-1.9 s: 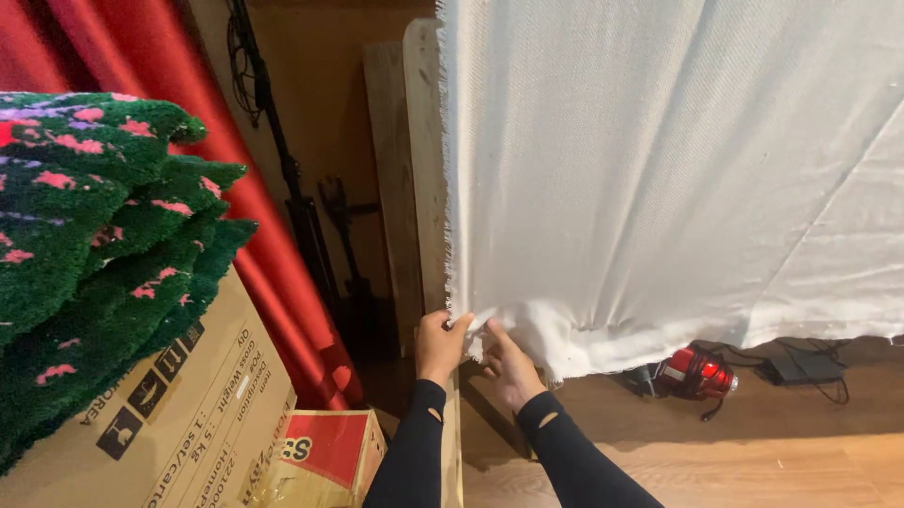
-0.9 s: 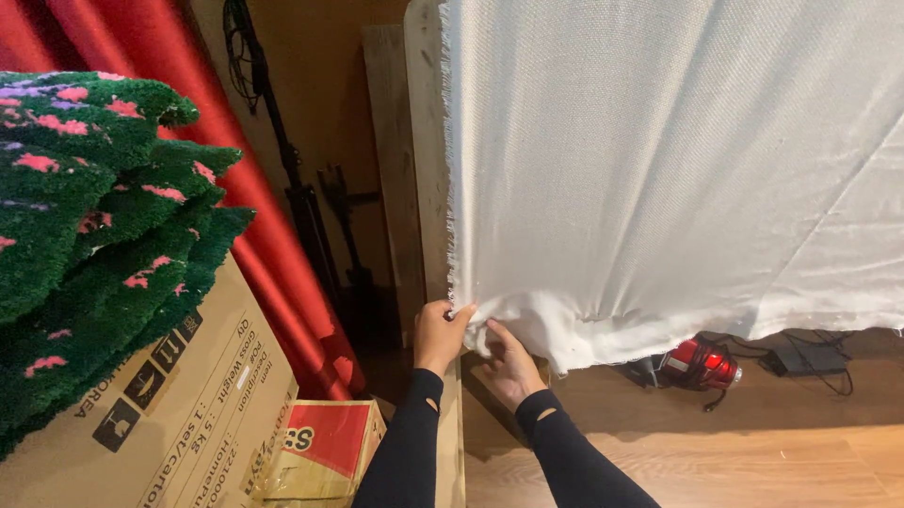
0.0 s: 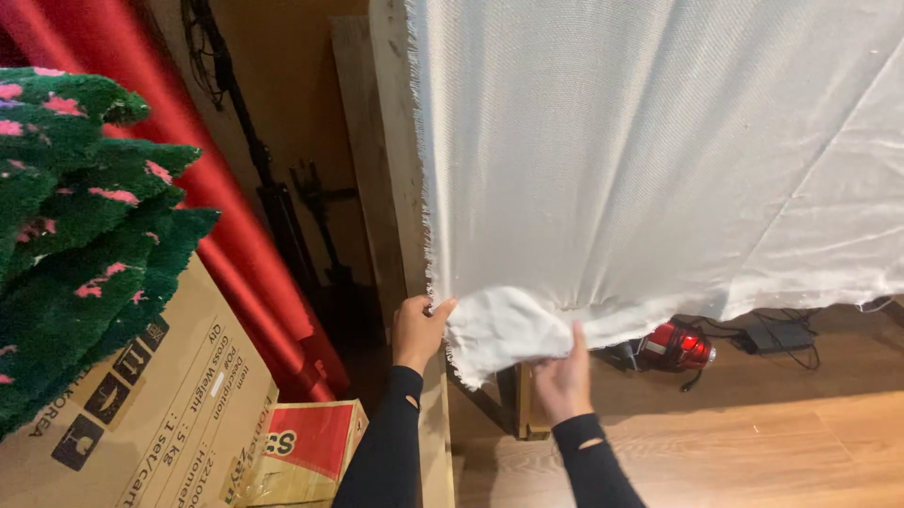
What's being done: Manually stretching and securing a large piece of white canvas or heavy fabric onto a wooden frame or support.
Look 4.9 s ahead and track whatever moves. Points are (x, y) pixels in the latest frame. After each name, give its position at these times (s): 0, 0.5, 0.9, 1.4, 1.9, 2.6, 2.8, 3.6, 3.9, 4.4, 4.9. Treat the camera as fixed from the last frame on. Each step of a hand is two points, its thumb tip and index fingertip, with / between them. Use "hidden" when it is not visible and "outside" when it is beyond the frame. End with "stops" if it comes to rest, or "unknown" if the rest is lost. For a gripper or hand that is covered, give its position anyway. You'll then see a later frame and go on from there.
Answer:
large white canvas fabric: (643, 162) (644, 167) (649, 170) (638, 181) (635, 179) (649, 175) (650, 176) (644, 182) (639, 184) stops
left hand: (454, 301)/(434, 310) (448, 300)/(428, 307) (451, 300)/(426, 298) (450, 296)/(427, 306) (452, 296)/(429, 312) (458, 294)/(432, 298) (458, 296)/(433, 296) (462, 306)/(461, 308) stops
right hand: (575, 325)/(555, 318) (587, 378)/(576, 362) (606, 328)/(572, 321) (605, 361)/(587, 348) (530, 328)/(519, 335) (503, 309)/(495, 322) (492, 307)/(496, 308) (492, 319)/(486, 320) stops

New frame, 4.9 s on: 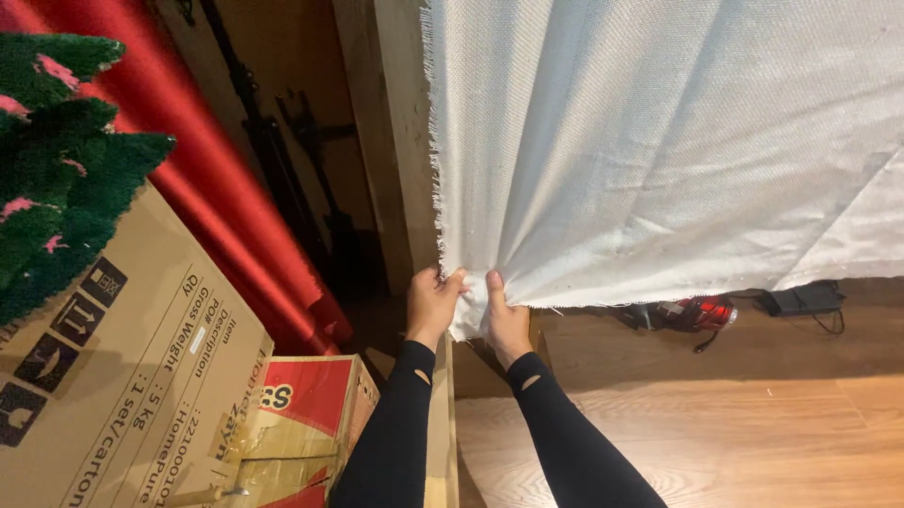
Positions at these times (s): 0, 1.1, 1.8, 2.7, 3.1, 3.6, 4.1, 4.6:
right hand: (493, 276)/(484, 286) (487, 283)/(490, 277) (476, 284)/(474, 274) (476, 276)/(471, 268) (481, 277)/(478, 266) (480, 278)/(470, 275) (481, 278)/(478, 267) (483, 274)/(480, 265)

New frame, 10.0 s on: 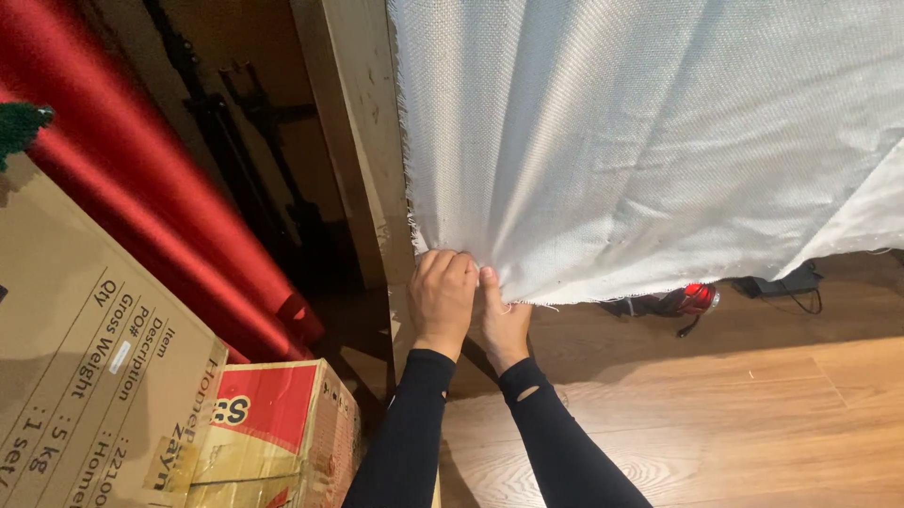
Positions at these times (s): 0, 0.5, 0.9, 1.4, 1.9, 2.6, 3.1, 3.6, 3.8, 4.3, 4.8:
right hand: (488, 271)/(493, 263) (490, 270)/(492, 261) (489, 271)/(494, 261) (489, 268)/(493, 259) (488, 272)/(494, 264) (488, 268)/(498, 257) (493, 262)/(506, 250) (492, 260)/(493, 250) (492, 259)/(494, 247) (494, 261)/(499, 246) (492, 255)/(502, 244)

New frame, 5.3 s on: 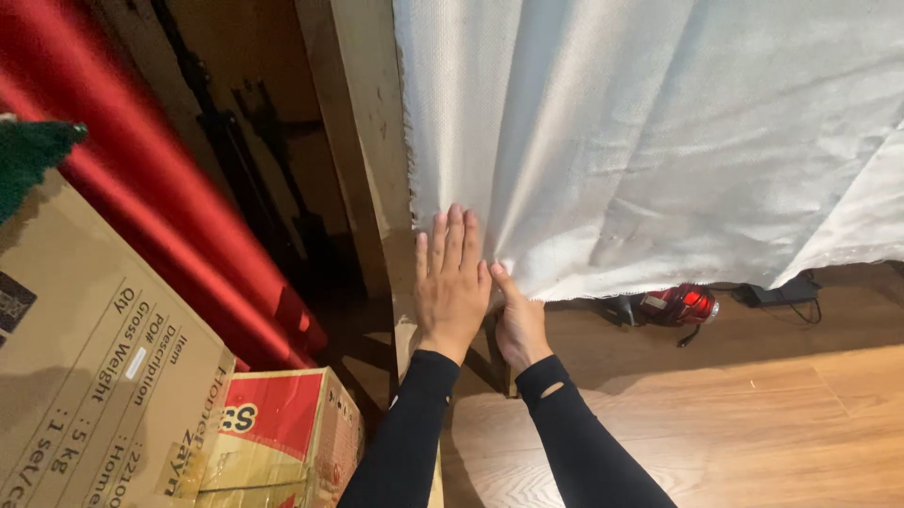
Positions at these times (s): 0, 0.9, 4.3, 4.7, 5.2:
large white canvas fabric: (647, 144) (643, 119) (654, 34) (654, 38) (667, 44)
left hand: (485, 264)/(470, 214) (490, 250)/(445, 211) (371, 220)/(381, 210) (381, 223)/(388, 213) (382, 213)/(373, 198)
right hand: (498, 269)/(507, 251) (522, 279)/(519, 259) (476, 341)/(465, 340) (476, 340)/(467, 340) (484, 342)/(474, 339)

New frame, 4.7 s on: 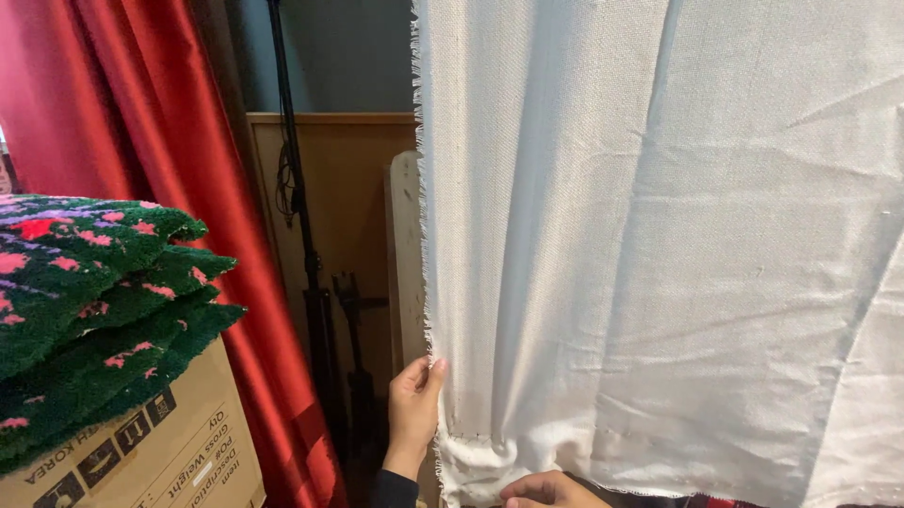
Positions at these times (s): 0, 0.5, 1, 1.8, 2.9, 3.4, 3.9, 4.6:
large white canvas fabric: (661, 254) (669, 259) (672, 258) (665, 284) (661, 319) (665, 323) (663, 325) (648, 321)
left hand: (443, 362)/(449, 356) (445, 355)/(440, 342) (455, 358)/(427, 331) (497, 380)/(465, 332) (493, 454)/(492, 435) (502, 444)/(498, 439) stops
right hand: (512, 499)/(503, 500) (519, 500)/(510, 498) (530, 471)/(523, 452) (550, 463)/(539, 441) (555, 471)/(542, 471) (558, 478)/(544, 476) (520, 452)/(516, 461) (511, 441)/(510, 441)

